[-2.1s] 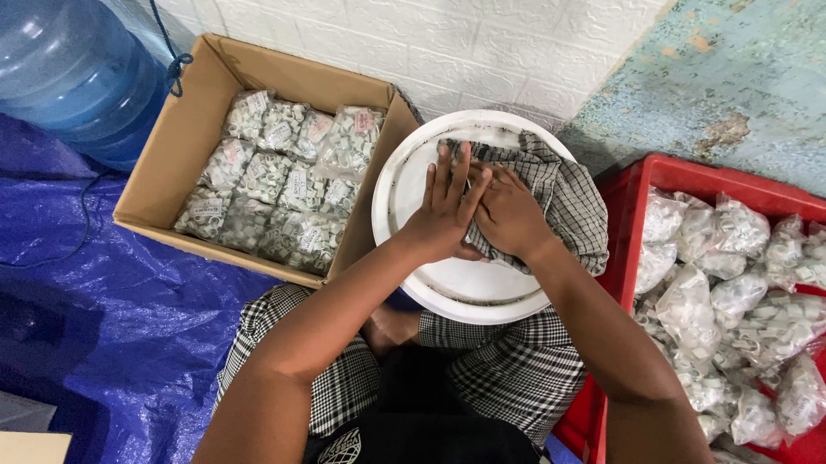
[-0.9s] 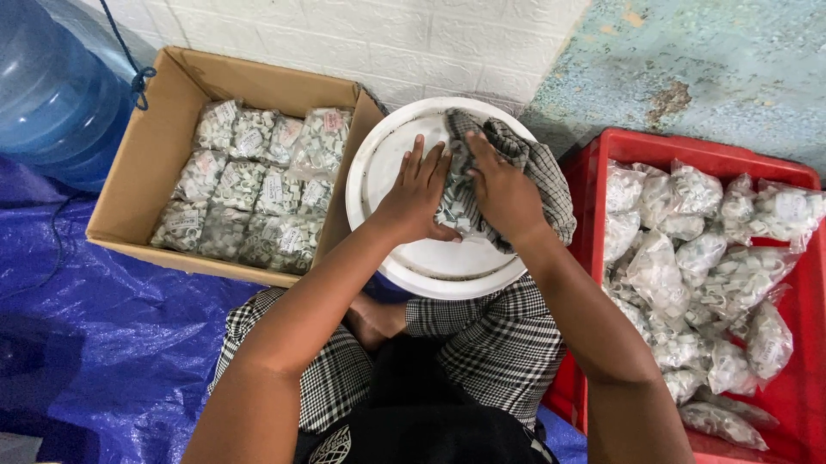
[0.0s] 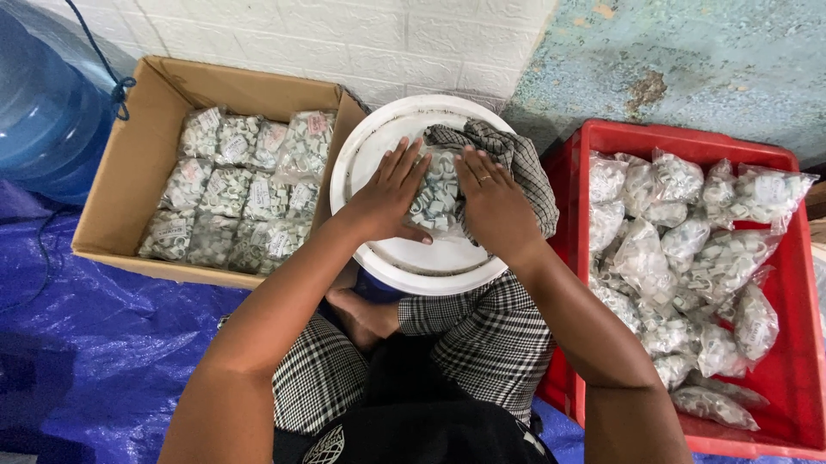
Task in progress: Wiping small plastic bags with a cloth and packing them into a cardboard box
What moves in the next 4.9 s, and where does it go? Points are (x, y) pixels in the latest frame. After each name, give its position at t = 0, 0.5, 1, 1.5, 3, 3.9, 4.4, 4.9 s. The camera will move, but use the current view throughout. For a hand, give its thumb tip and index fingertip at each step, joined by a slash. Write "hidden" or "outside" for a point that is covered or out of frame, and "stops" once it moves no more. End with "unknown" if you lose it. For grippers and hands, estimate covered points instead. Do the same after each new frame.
gray checkered cloth: (510, 168) (502, 168) (502, 168) (502, 168) (493, 186) (493, 174) (491, 189) (495, 185)
small clear bag of white pieces: (438, 193) (429, 195) (433, 199) (423, 178) hidden hidden hidden hidden
left hand: (433, 240)/(428, 152) (419, 236)/(423, 163) (415, 214)/(415, 189) (405, 152)/(405, 132) (412, 199)/(438, 149) (451, 237)/(437, 148) (447, 200)/(426, 140) (418, 152)/(419, 137)
right hand: (466, 198)/(457, 159) (427, 231)/(427, 171) (441, 205)/(433, 182) (435, 146)/(434, 115) (436, 189)/(433, 155) (425, 167)/(425, 148) (402, 217)/(431, 162) (413, 182)/(424, 148)

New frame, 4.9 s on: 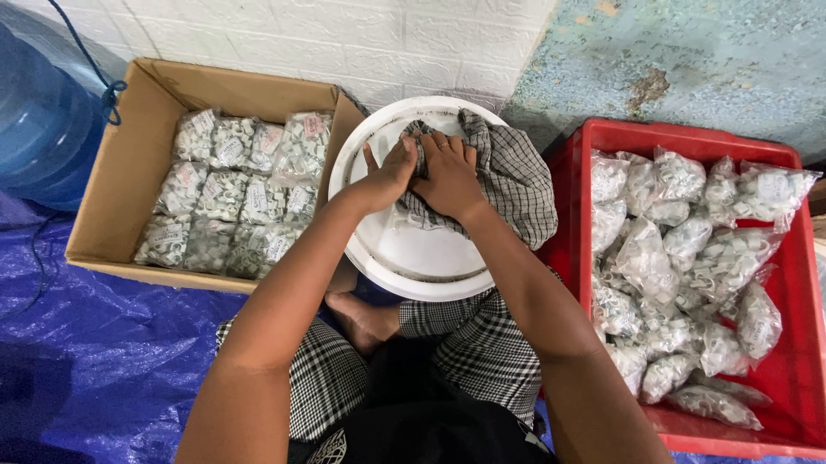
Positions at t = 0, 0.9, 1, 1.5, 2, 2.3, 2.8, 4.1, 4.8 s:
gray checkered cloth: (490, 178) (489, 173) (490, 175) (497, 178) (494, 183) (492, 176) (493, 175) (503, 195) (503, 195)
left hand: (412, 145)/(414, 131) (449, 199)/(417, 137) (450, 200)/(417, 138) (452, 204)/(421, 143) (460, 217)/(423, 140) (460, 231)/(427, 142) (454, 219)/(432, 146) (422, 261)/(430, 172) (416, 258)/(427, 175)
right hand: (408, 176)/(420, 142) (425, 173)/(434, 132) (433, 179)/(428, 138) (440, 186)/(449, 150) (429, 202)/(427, 162) (427, 189)/(428, 182) (473, 184)/(463, 131) (403, 242)/(419, 153) (426, 257)/(433, 164)

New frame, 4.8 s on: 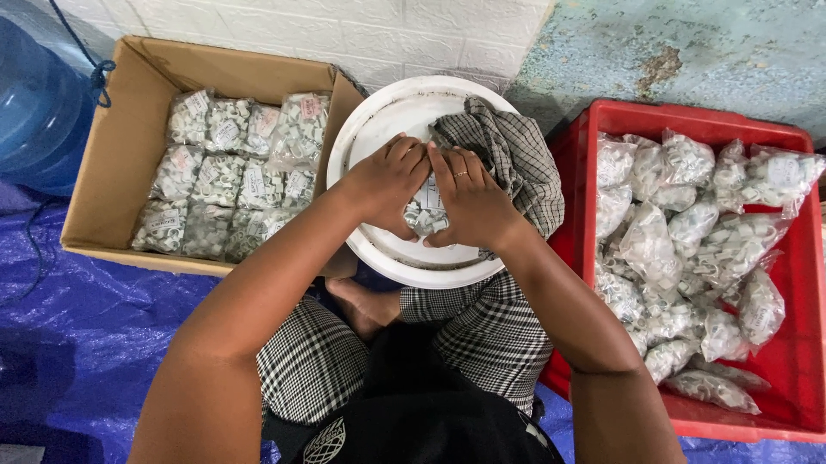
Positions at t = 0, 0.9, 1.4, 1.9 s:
small clear bag of white pieces: (427, 201) (418, 184) (296, 166) (294, 176)
left hand: (414, 245)/(426, 158) (405, 224)/(417, 138) (291, 203)/(279, 116) (291, 206)/(277, 132)
right hand: (424, 244)/(433, 147) (423, 219)/(426, 124) (317, 200)/(291, 103) (312, 199)/(288, 122)

